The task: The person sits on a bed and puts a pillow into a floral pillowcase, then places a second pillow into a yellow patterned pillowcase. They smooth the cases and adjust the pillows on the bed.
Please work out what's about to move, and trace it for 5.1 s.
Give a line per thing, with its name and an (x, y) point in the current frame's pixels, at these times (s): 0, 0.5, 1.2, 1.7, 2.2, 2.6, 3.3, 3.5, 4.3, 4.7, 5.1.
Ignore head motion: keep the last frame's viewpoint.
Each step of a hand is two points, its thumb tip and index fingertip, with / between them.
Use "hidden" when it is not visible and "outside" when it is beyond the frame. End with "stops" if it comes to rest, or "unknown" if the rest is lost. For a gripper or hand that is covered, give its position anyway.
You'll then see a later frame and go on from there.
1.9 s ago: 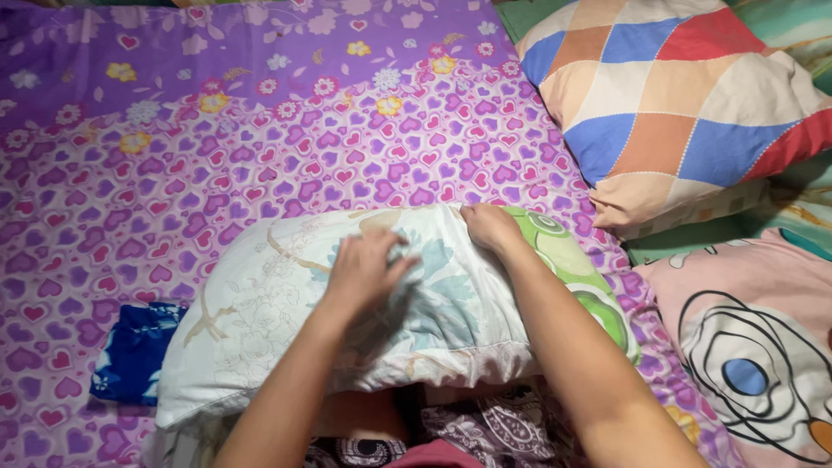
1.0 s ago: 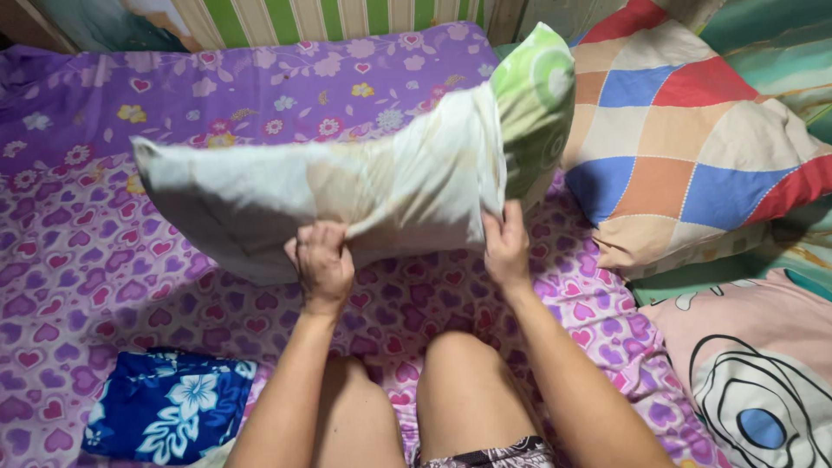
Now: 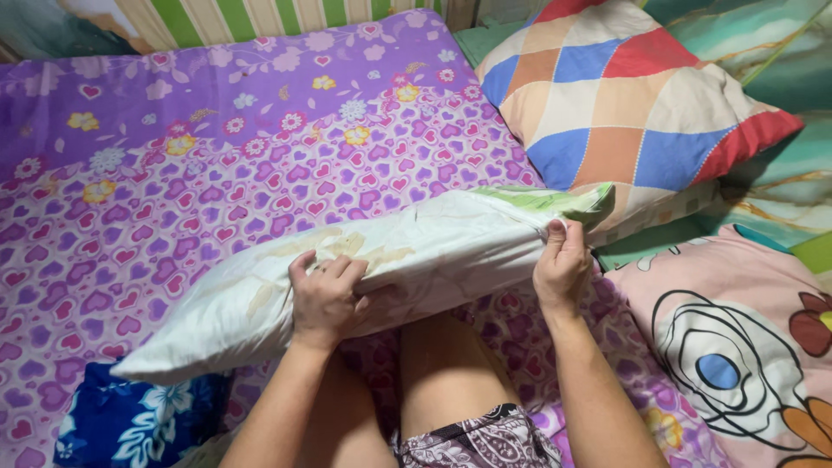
white floral pillowcase: (358, 273) (380, 300) (388, 302) (387, 315) (356, 259) (325, 208) (324, 225) (342, 223) (369, 218) (380, 223) (365, 213)
green patterned pillow: (553, 205) (544, 223) (550, 227) (512, 217) (525, 146) (550, 183) (557, 165) hidden hidden hidden hidden
left hand: (371, 302)/(364, 268) (398, 355)/(392, 316) (472, 363)/(475, 311) (351, 252)/(325, 234) (291, 213)/(286, 219) (339, 245)/(323, 225) (410, 240)/(392, 180) (401, 244)/(394, 180) (453, 244)/(444, 184) (436, 222)/(432, 179) (420, 206)/(416, 167)
right hand: (558, 218)/(556, 224) (583, 268)/(599, 262) (598, 283)/(623, 266) (491, 231)/(535, 221) (528, 194)/(551, 193) (532, 225)/(550, 216) (537, 165)/(537, 171) (597, 168)/(594, 176) (615, 188)/(599, 183) (651, 181)/(645, 190) (542, 265)/(550, 263)

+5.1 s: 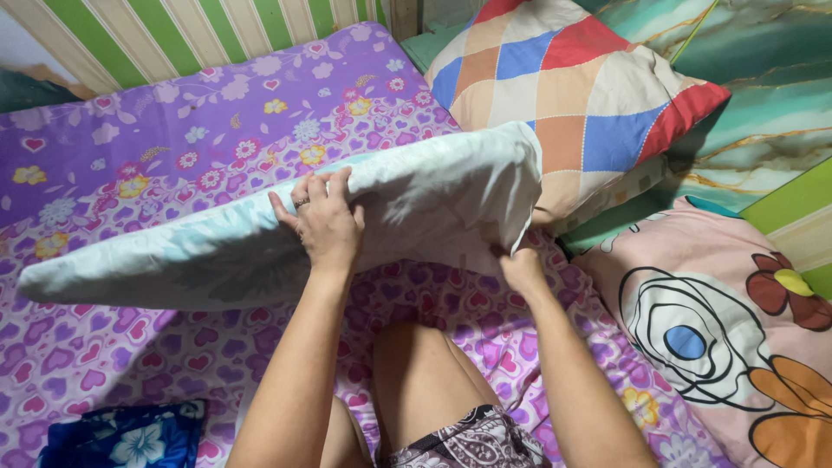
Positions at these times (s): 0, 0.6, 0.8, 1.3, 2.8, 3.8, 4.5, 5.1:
white floral pillowcase: (312, 227) (309, 246) (331, 305) (369, 310) (413, 264) (391, 282) (410, 266) (330, 281)
left hand: (360, 212)/(348, 175) (363, 256)/(353, 225) (385, 344)/(387, 302) (520, 236)/(494, 228) (539, 218)/(539, 207) (553, 300)/(543, 271) (572, 285)/(570, 233) (408, 252)/(410, 217)
right hand: (498, 253)/(507, 250) (552, 218)/(548, 193) (515, 214)/(508, 210) (539, 237)/(530, 240) (568, 223)/(563, 224) (565, 306)/(557, 304) (551, 266)/(529, 261) (448, 222)/(435, 203)

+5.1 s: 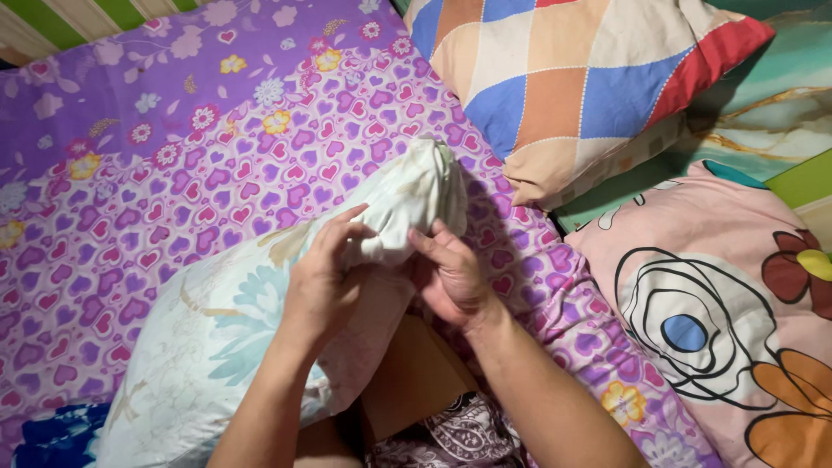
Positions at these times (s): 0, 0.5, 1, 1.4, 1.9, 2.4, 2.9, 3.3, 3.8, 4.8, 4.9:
white floral pillowcase: (273, 319) (245, 344) (259, 355) (246, 260) (263, 316) (264, 309) (268, 306) (263, 336) (266, 308) (265, 316) (265, 317)
green patterned pillow: hidden hidden hidden (440, 322) (424, 324) (400, 318) (402, 329) (394, 345) (392, 343) (393, 331) (396, 328)
left hand: (368, 267)/(365, 230) (372, 269)/(354, 237) (414, 377)/(377, 306) (180, 200)/(210, 168) (418, 351)/(403, 317) (380, 375)/(376, 330) (388, 397)/(343, 342) (382, 399)/(340, 358) (342, 439)/(324, 432) (313, 444)/(331, 440) (305, 437)/(325, 442)
right hand: (413, 230)/(397, 205) (427, 232)/(458, 201) (443, 241)/(443, 216) (435, 224)/(434, 191) (433, 303)/(440, 304) (428, 317)/(431, 303) (417, 404)/(402, 398) (412, 436)/(398, 431) (383, 440)/(385, 418) (334, 430)/(329, 419) (315, 417)/(322, 405)

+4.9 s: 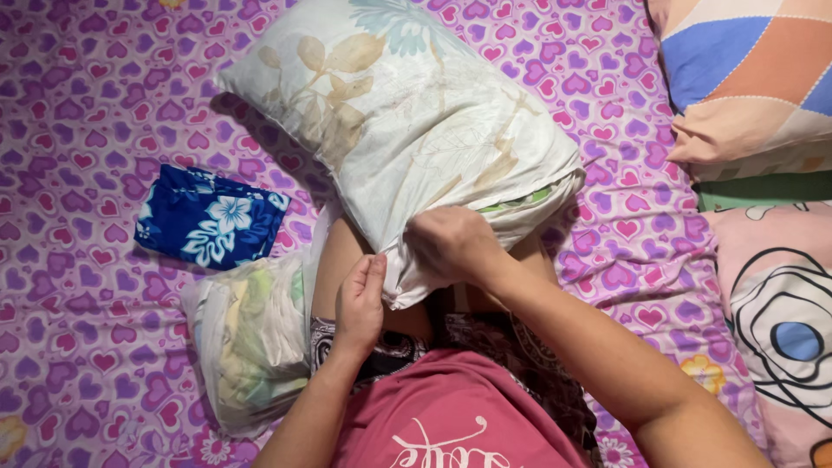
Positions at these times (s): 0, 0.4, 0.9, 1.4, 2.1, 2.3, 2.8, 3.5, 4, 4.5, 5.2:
white floral pillowcase: (400, 127) (390, 132) (404, 124) (430, 119) (439, 99) (440, 81) (447, 74) (432, 74) (425, 83) (407, 93) (399, 117)
green patterned pillow: (517, 203) (512, 207) (535, 198) (540, 197) (502, 198) (503, 195) (505, 201) (463, 201) hidden hidden hidden
left hand: (382, 255)/(395, 271) (402, 266)/(391, 253) (412, 275)/(411, 257) (402, 278)/(388, 251) (472, 198)/(481, 168) (495, 206)/(483, 148) (471, 212)/(481, 158) (468, 169)/(463, 165) (492, 199)/(498, 186) (481, 235)/(482, 229) (511, 252)/(501, 241)
right hand: (406, 240)/(417, 234) (416, 251)/(422, 235) (431, 280)/(425, 265) (475, 283)/(467, 263) (551, 206)/(548, 194) (544, 219)/(547, 203) (546, 216)/(547, 201) (516, 174)/(516, 159) (470, 207)/(471, 189) (539, 186)/(541, 183) (551, 188)/(551, 176)

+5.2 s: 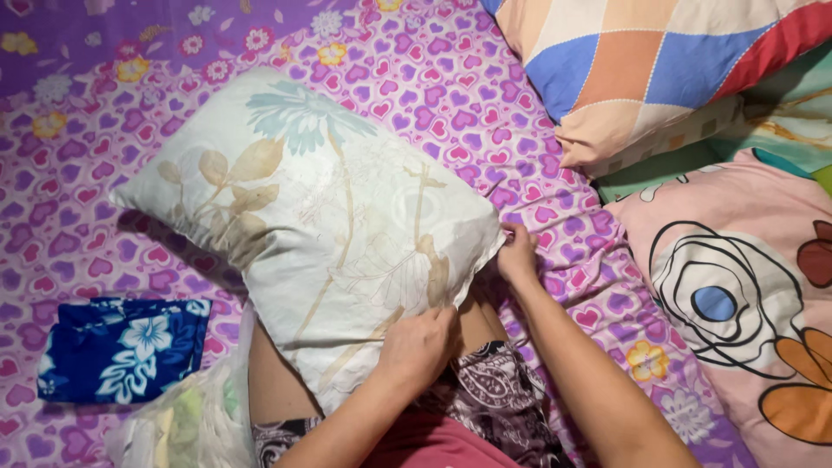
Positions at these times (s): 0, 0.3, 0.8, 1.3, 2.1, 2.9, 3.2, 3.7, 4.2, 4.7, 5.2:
white floral pillowcase: (309, 218) (309, 208) (286, 212) (298, 219) outside (695, 80) stops
pink pillowcase with big flowers: (734, 296) (734, 296) (734, 296) (734, 296) (734, 296) outside outside outside outside (463, 307) (421, 327)
yellow monogram-patterned pillow: hidden hidden hidden hidden hidden outside outside outside outside (730, 418) (679, 399)
left hand: (457, 337)/(446, 325) (451, 301)/(449, 274) (440, 295)/(429, 248) (446, 322)/(406, 240) (575, 243)/(567, 177) (617, 261)/(615, 203) (696, 294)/(683, 247) (773, 380)/(820, 372) (612, 343)/(705, 310) (271, 215)/(263, 207) (499, 407)/(495, 371)
right hand: (508, 236)/(507, 223) (487, 250)/(468, 248) (432, 212)/(415, 224) (466, 205)/(441, 206) (746, 162)/(731, 147) (755, 302)/(769, 304) outside (764, 425)/(790, 420) (692, 421)/(729, 443) (598, 300)/(642, 284) (542, 285)/(552, 271)

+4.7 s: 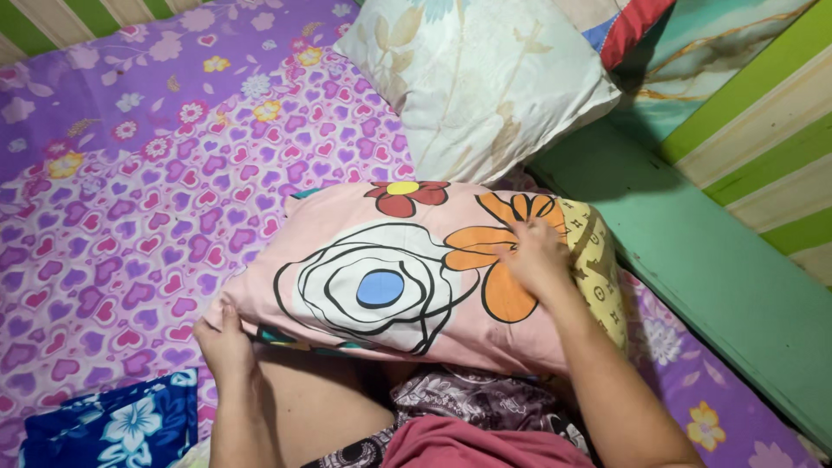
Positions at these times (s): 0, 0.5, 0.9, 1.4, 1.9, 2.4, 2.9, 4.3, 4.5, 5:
pink pillowcase with big flowers: (397, 273) (370, 284) (333, 287) (197, 276) (196, 316) (168, 333) (147, 331) (36, 307) (76, 324) (119, 349)
yellow monogram-patterned pillow: (595, 273) (558, 271) (543, 242) (414, 219) (380, 270) (377, 278) (347, 307) (311, 256) (328, 286) (381, 306)
left hand: (225, 299)/(215, 300) (456, 336)/(445, 319) (451, 333)/(429, 316) (263, 324)/(263, 315) (314, 378)/(271, 368) (257, 358)/(264, 354) (197, 371)/(171, 367) (125, 289)/(141, 278) (130, 343)/(116, 340) (283, 327)/(270, 301)
right hand: (492, 248)/(514, 227) (451, 253)/(457, 245) (432, 245)/(407, 223) (337, 240)/(322, 210) (347, 379)/(313, 326) (354, 337)/(332, 321) (336, 273)/(331, 258) (373, 292)/(367, 275) (402, 322)/(387, 300) (313, 320)/(331, 270)

